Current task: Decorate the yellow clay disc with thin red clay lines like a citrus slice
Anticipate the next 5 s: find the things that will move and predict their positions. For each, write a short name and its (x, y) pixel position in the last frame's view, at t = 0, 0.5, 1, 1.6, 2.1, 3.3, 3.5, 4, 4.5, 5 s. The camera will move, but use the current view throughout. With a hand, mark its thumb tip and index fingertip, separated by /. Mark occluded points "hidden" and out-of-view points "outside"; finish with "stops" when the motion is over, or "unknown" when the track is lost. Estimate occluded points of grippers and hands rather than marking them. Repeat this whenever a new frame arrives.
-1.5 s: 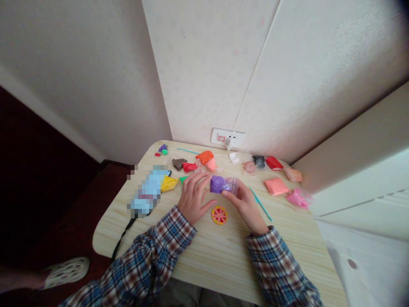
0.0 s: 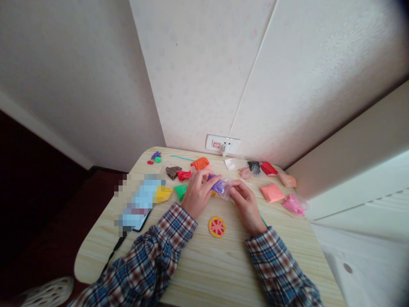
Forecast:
bag of purple clay: (219, 186) (219, 187) (219, 188) (219, 186) (225, 183) (225, 185) (226, 184) (222, 196) (220, 196) (218, 195)
left hand: (212, 186)/(221, 176) (213, 187)/(222, 178) (213, 187)/(222, 178) (211, 188)/(223, 180) (220, 196)/(227, 185) (214, 191)/(218, 192) (214, 191)/(220, 189) (230, 208)/(232, 186) (223, 201)/(227, 190) (219, 196)/(222, 190)
right hand: (230, 190)/(228, 187) (225, 192)/(225, 192) (226, 192)/(224, 194) (223, 194)/(225, 199) (226, 194)/(226, 198) (222, 201)/(222, 206) (225, 200)/(226, 206) (231, 195)/(232, 202) (232, 195)/(232, 201) (230, 198)/(228, 198)

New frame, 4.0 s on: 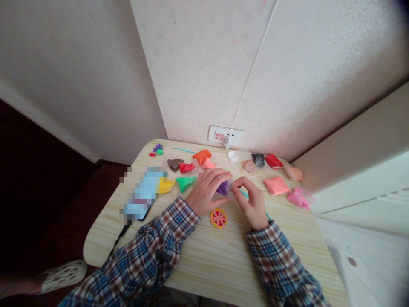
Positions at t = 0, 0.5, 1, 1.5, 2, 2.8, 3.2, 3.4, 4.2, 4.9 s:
left hand: (231, 200)/(234, 178) (225, 193)/(228, 182) (220, 188)/(224, 182) (221, 187)/(225, 180) (223, 189)/(223, 182) (225, 191)/(226, 186) (226, 191)/(226, 186) (227, 191)/(226, 186) (226, 192)/(225, 184) (223, 189)/(222, 182)
right hand: (233, 187)/(234, 193) (234, 187)/(234, 193) (231, 190)/(229, 189) (233, 188)/(227, 184) (228, 188)/(226, 185) (227, 187)/(228, 191) (229, 186)/(230, 192) (229, 186)/(228, 189) (231, 186)/(231, 190) (243, 181)/(238, 181)

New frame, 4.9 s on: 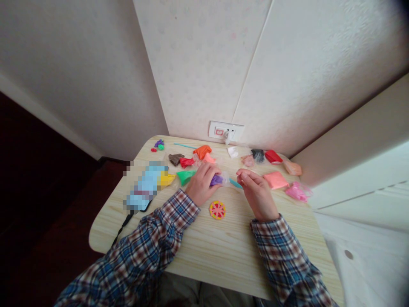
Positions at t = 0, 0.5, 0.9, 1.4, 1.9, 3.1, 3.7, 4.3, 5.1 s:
bag of purple clay: (218, 180) (216, 179) (214, 178) (214, 178) (219, 181) (221, 170) stops
left hand: (222, 183)/(221, 175) (219, 182)/(219, 174) (217, 181)/(218, 173) (214, 182)/(219, 170) (215, 187)/(225, 172) (221, 176)/(220, 177) (229, 188)/(225, 188) (228, 187)/(223, 189) (228, 186)/(225, 186)
right hand: (241, 174)/(236, 175) (241, 176)/(239, 185) (232, 182)/(229, 184) (240, 176)/(237, 181) (237, 178)/(235, 178) (237, 176)/(223, 179) (229, 188)/(227, 184) (229, 189)/(227, 190) (232, 185)/(231, 186)

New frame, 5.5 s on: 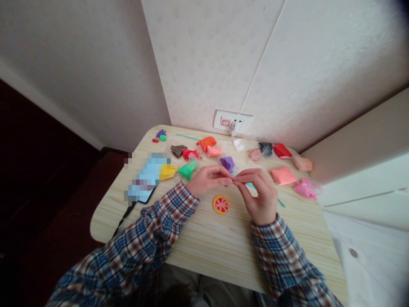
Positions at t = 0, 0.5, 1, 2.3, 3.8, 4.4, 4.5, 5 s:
tiny piece of purple clay: (232, 179) (231, 181) (237, 178) hidden hidden hidden hidden (226, 195)
left hand: (234, 183)/(231, 180) (234, 182)/(228, 184) (233, 180)/(229, 180) (230, 175)/(225, 175) (227, 173)/(224, 173) (226, 170)/(222, 172) (226, 170)/(221, 172) (226, 170)/(222, 176)
right hand: (236, 182)/(234, 183) (235, 184)/(232, 184) (240, 176)/(238, 176) (246, 172)/(241, 175) (227, 201)/(219, 203) (230, 205)/(218, 205) (230, 204)/(219, 205) (236, 198)/(225, 199)

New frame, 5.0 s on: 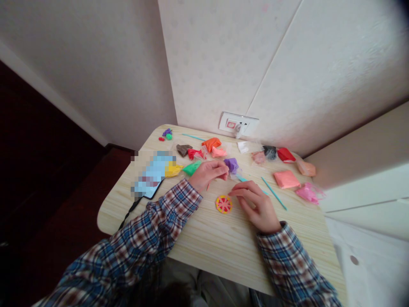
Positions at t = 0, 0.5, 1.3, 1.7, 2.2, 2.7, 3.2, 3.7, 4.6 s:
tiny piece of purple clay: (229, 194) (242, 180) (237, 189) (240, 190) (245, 186) (253, 189) hidden hidden hidden
left hand: (232, 169)/(226, 175) (239, 179)/(231, 184) (243, 192)/(233, 191) (242, 192)/(234, 192) (241, 193)/(237, 190) (234, 204)/(231, 201) (233, 191)/(226, 200) (238, 196)/(231, 199) (237, 195)/(230, 199)
right hand: (239, 197)/(228, 198) (244, 189)/(242, 183) (240, 192)/(238, 191) (240, 192)/(240, 193) (247, 189)/(246, 187) (254, 186)/(251, 184) (244, 200)/(242, 196) (239, 200)/(239, 195) (236, 198)/(233, 196)

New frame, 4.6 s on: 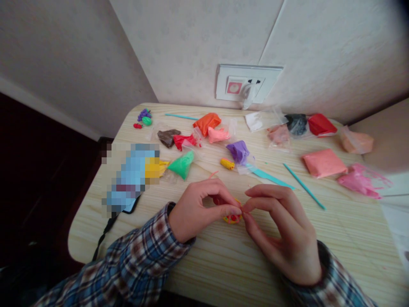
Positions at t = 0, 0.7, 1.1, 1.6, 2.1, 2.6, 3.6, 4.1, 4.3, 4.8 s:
left hand: (250, 211)/(239, 214) (240, 212)/(238, 214) (240, 211)/(239, 211) (239, 211)/(237, 212) (240, 210)/(237, 212) (240, 213)/(237, 213) (238, 201)/(224, 199) (232, 199)/(227, 196) stops
right hand: (247, 212)/(244, 211) (247, 213)/(243, 211) (247, 213)/(244, 210) (247, 214)/(243, 209) (247, 213)/(243, 211) (246, 214)/(243, 213) (258, 207)/(254, 210) (247, 214)/(242, 216) stops

